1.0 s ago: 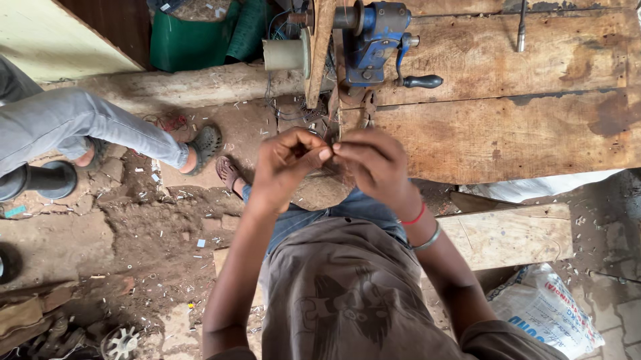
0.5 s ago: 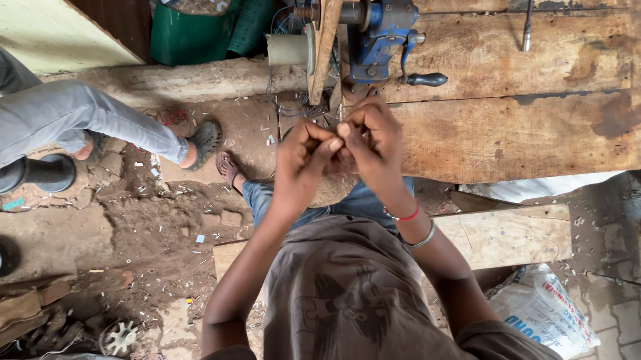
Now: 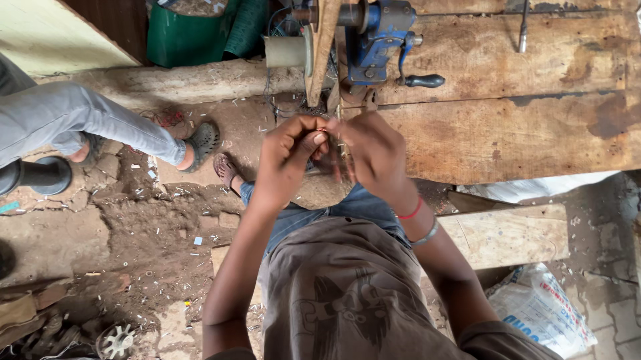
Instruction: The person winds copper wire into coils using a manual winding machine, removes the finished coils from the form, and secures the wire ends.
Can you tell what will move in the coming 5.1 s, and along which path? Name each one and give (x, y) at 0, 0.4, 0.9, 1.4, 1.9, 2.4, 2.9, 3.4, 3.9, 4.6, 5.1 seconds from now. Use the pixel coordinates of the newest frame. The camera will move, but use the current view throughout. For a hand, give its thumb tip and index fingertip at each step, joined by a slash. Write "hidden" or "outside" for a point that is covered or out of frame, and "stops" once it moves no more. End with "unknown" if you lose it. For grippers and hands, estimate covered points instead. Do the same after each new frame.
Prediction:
finished copper wire coil: (335, 163) (339, 166) (333, 182) (396, 143) (492, 64) stops
winding machine crank with black handle: (423, 81) (423, 81) (423, 81) (423, 81) (419, 84) (425, 86) (460, 46) outside (422, 79) outside (432, 95)
wooden winding form: (319, 42) (319, 42) (319, 42) (319, 42) (327, 29) (319, 35) (320, 18) (323, 30) (323, 22) (324, 22) (325, 32)
copper wire winding: hidden hidden hidden hidden hidden hidden hidden (295, 24) hidden hidden (305, 33)
left hand: (322, 138)/(335, 126) (323, 146)/(334, 136) (325, 147)/(332, 144) (285, 91)/(289, 68) outside (304, 169)/(314, 186) (305, 169)/(312, 185) (304, 158)/(310, 176) (308, 160)/(314, 177) stops
right hand: (350, 128)/(340, 124) (348, 127)/(346, 127) (351, 143)/(349, 161) (459, 165)/(453, 160) (422, 91)/(425, 73) (402, 67)/(404, 81) (434, 25)/(439, 44) outside (406, 93)/(412, 79) outside (426, 94)/(416, 93)

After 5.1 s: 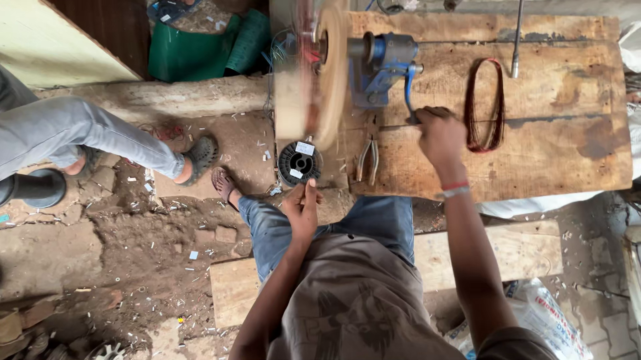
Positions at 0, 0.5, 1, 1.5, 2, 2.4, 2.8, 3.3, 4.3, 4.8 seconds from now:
winding machine crank with black handle: (429, 120) (462, 6) (426, 117) (466, 7) (426, 119) (485, 30) (419, 76) (488, 42) (488, 32) (419, 93)
wooden winding form: (327, 58) (326, 48) (325, 53) (325, 49) (325, 60) (328, 43) (328, 48) (330, 42) (331, 46) (329, 48)
copper wire winding: (307, 60) (309, 36) (307, 56) (309, 43) (307, 65) (319, 48) (318, 62) (320, 44) (314, 56) (310, 48)
right hand: (423, 118)/(413, 117) (448, 11)/outside (425, 114)/(415, 109) (453, 8)/outside (424, 115)/(418, 111) (472, 26)/(471, 14) (405, 81)/(421, 68) (474, 39)/(471, 30) (480, 30)/(473, 19) (411, 96)/(413, 86)

